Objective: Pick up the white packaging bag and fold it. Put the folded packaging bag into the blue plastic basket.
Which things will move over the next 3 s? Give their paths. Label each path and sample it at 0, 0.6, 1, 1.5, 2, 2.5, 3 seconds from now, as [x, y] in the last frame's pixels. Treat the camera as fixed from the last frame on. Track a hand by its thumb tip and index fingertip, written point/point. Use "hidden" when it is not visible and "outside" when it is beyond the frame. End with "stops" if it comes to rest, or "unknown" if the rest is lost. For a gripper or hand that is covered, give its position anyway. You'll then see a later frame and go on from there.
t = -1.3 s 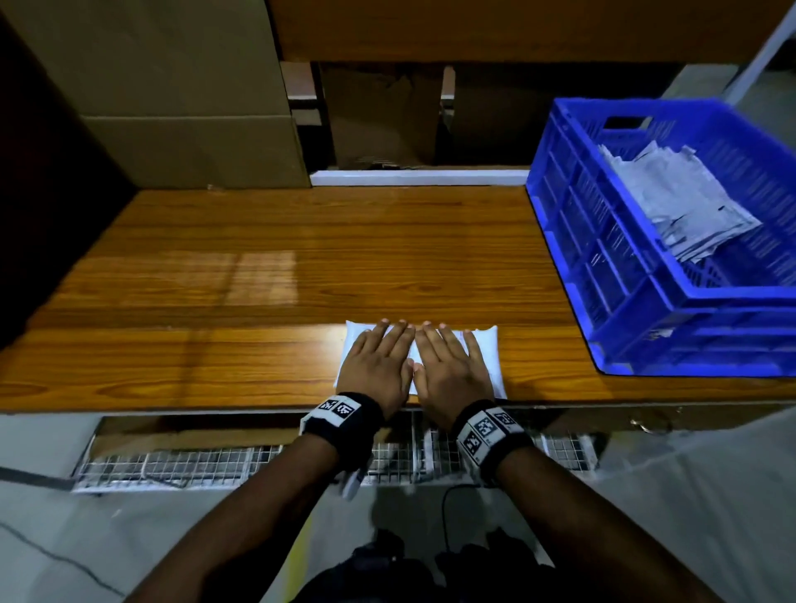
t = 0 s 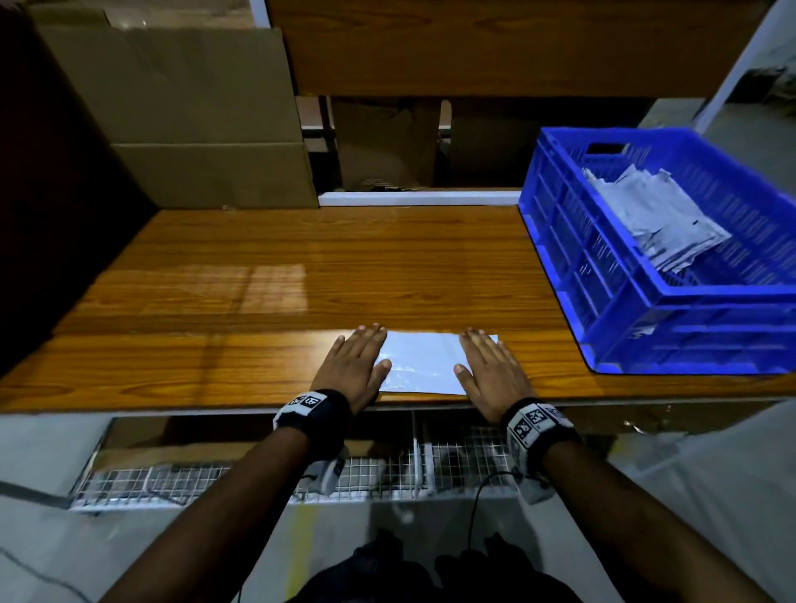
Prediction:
white packaging bag: [423, 362] [393, 347] [443, 328] [605, 219] [658, 183] [599, 199] hidden
left hand: [387, 363]/[382, 329] [313, 323]/[312, 311] [408, 323]/[386, 285] [539, 232]/[513, 196] [644, 223]/[610, 195] [650, 220]/[615, 191] [638, 224]/[610, 195]
right hand: [458, 365]/[463, 334] [434, 365]/[414, 325] [457, 302]/[469, 244] [606, 228]/[618, 157] [658, 181]/[667, 128] [593, 170]/[603, 133] [590, 235]/[577, 204]

